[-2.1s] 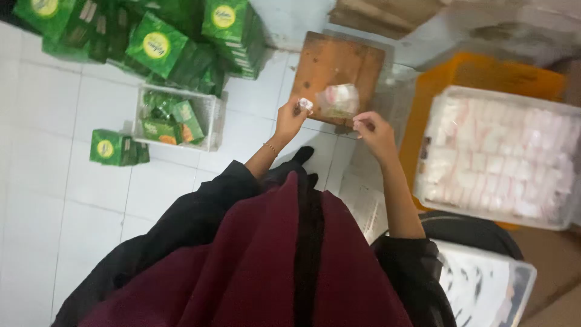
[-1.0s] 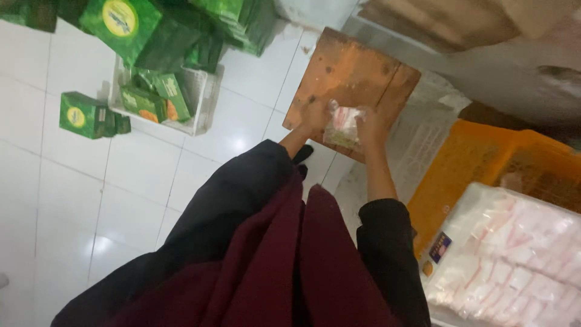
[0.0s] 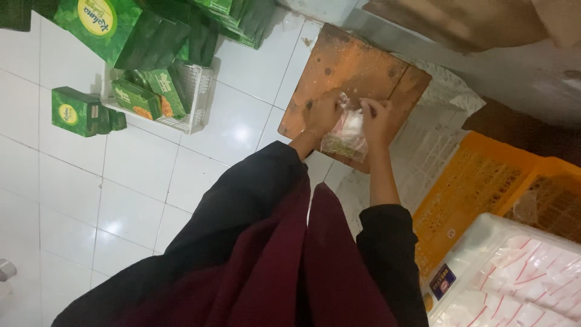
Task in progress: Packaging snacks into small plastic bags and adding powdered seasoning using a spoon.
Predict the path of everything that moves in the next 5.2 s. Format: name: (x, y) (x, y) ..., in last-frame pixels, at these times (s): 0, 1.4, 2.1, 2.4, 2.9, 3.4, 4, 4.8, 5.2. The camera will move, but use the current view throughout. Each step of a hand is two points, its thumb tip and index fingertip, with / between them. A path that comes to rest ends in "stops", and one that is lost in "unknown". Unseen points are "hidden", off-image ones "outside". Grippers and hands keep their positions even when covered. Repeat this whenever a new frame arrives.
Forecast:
small clear zip bag with red seal: (361, 109) outside outside outside outside outside outside outside outside
left hand: (340, 106)/(339, 98) outside outside outside outside outside outside outside outside
right hand: (363, 102)/(364, 100) outside outside outside outside outside outside outside outside

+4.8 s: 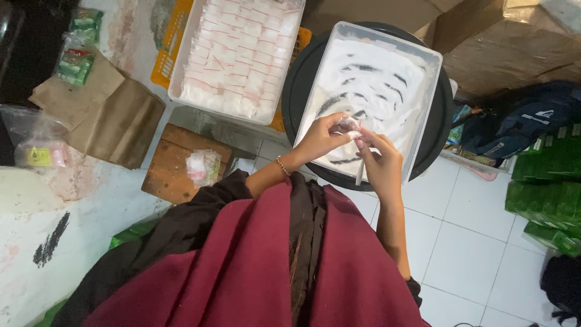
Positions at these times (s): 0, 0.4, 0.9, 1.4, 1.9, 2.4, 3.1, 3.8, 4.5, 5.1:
small clear zip bag with red seal: (352, 128) (351, 129) (350, 130) (348, 128) (349, 123) (357, 125) (362, 128) (343, 116) (335, 124) (331, 124)
metal spoon: (361, 161) (361, 161) (361, 161) (361, 161) (361, 161) (361, 161) (361, 161) (350, 167) (410, 120) (398, 92)
left hand: (352, 135)/(355, 125) (352, 138)/(355, 127) (352, 139)/(353, 129) (352, 133)/(349, 127) (350, 119)/(344, 117) (354, 133)/(361, 112) (361, 140)/(364, 119) (344, 127)/(345, 105) (337, 134)/(337, 113) (334, 135)/(335, 116)
right hand: (358, 142)/(359, 127) (357, 143)/(359, 127) (357, 143)/(357, 129) (350, 139)/(354, 129) (354, 127)/(355, 128) (365, 128)/(367, 128) (367, 130)/(374, 125) (359, 172)/(357, 167) (431, 118)/(433, 122) (430, 90)/(417, 85)

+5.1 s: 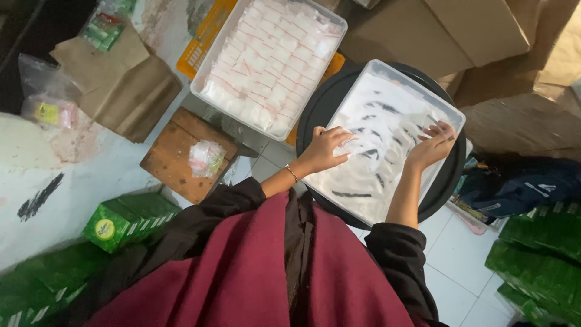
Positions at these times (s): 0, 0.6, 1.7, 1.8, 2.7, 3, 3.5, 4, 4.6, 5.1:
small clear zip bag with red seal: (350, 145) (351, 145) (368, 137) (370, 138) (373, 141) (367, 135) (347, 136) (346, 142) (359, 140) (367, 140)
metal spoon: (430, 134) (399, 119) (420, 149) (421, 150) (409, 138) (424, 130) (400, 129) (382, 131) (414, 145) (418, 149)
left hand: (350, 157)/(355, 138) (350, 157)/(355, 138) (367, 147)/(369, 125) (369, 147)/(372, 125) (377, 149)/(380, 129) (370, 142)/(371, 125) (353, 143)/(354, 123) (348, 152)/(351, 130) (362, 148)/(366, 127) (368, 150)/(373, 128)
right hand: (451, 131)/(439, 123) (415, 119)/(400, 113) (467, 158)/(444, 155) (467, 155)/(441, 153) (433, 123)/(418, 132) (469, 126)/(448, 127) (411, 134)/(404, 128) (406, 134)/(392, 133) (457, 153)/(436, 150) (471, 155)/(446, 154)

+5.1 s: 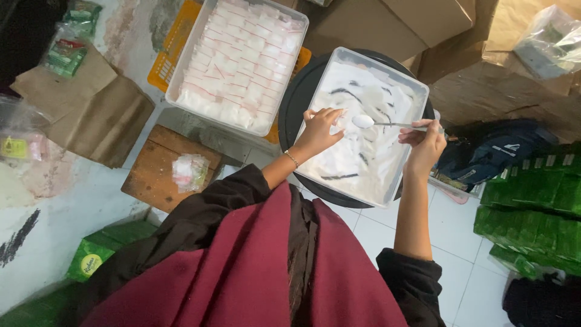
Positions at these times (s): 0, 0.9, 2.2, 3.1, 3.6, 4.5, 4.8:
small clear zip bag with red seal: (341, 124) (346, 122) (349, 124) (350, 127) (350, 127) (312, 111) (289, 105)
metal spoon: (390, 124) (374, 110) (356, 172) stops
left hand: (344, 133)/(345, 111) (349, 128)/(348, 109) (350, 131)/(348, 113) (351, 124)/(349, 114) (348, 117)/(349, 115) (309, 103)/(310, 103) (287, 106)/(287, 100)
right hand: (438, 121)/(416, 125) (392, 94)/(383, 106) (356, 134)/(361, 133) (360, 124)/(359, 126) (364, 121)/(359, 122) (325, 98)/(323, 103) (297, 92)/(299, 93)

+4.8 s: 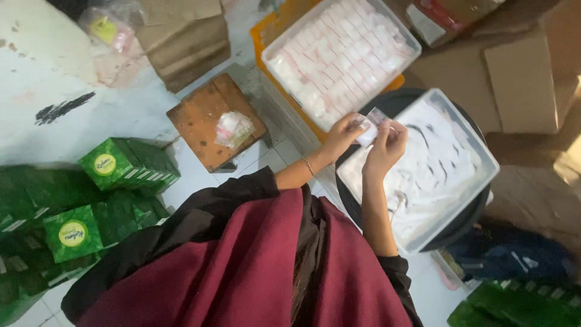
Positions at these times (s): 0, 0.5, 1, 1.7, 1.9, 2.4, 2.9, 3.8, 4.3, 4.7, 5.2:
small clear zip bag with red seal: (369, 128) (342, 97) (367, 49) (370, 49) (372, 53) (370, 46) hidden hidden hidden hidden hidden
left hand: (364, 127)/(366, 121) (338, 91)/(339, 85) (364, 42)/(361, 38) (362, 37)/(364, 22) (363, 51)/(368, 42) (358, 43)/(360, 28) (239, 63)/(241, 56) (180, 159)/(181, 158) (190, 160)/(184, 157) stops
right hand: (386, 123)/(387, 124) (351, 96)/(351, 96) (377, 48)/(375, 51) (381, 48)/(385, 51) (381, 50)/(386, 56) (383, 54)/(388, 66) (283, 50)/(286, 61) (196, 146)/(205, 144) (194, 149)/(197, 142) (184, 153)/(178, 145) (185, 149)/(187, 147)

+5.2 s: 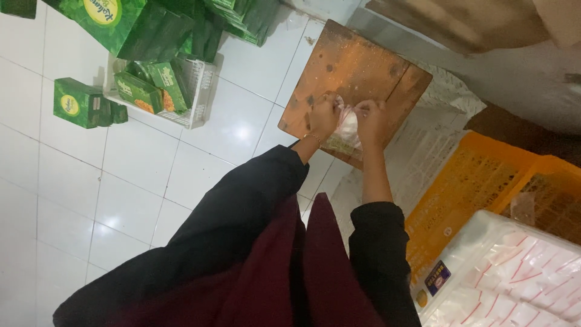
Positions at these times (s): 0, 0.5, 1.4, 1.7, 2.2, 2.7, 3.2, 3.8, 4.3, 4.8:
small clear zip bag with red seal: hidden (361, 111) (491, 281) outside outside outside outside outside outside outside
left hand: (336, 108)/(336, 96) (339, 105)/(338, 94) (491, 272)/(497, 253) outside outside outside outside outside outside outside
right hand: (355, 109)/(359, 109) (361, 105)/(363, 105) (495, 298)/(501, 289) outside outside outside outside outside outside outside

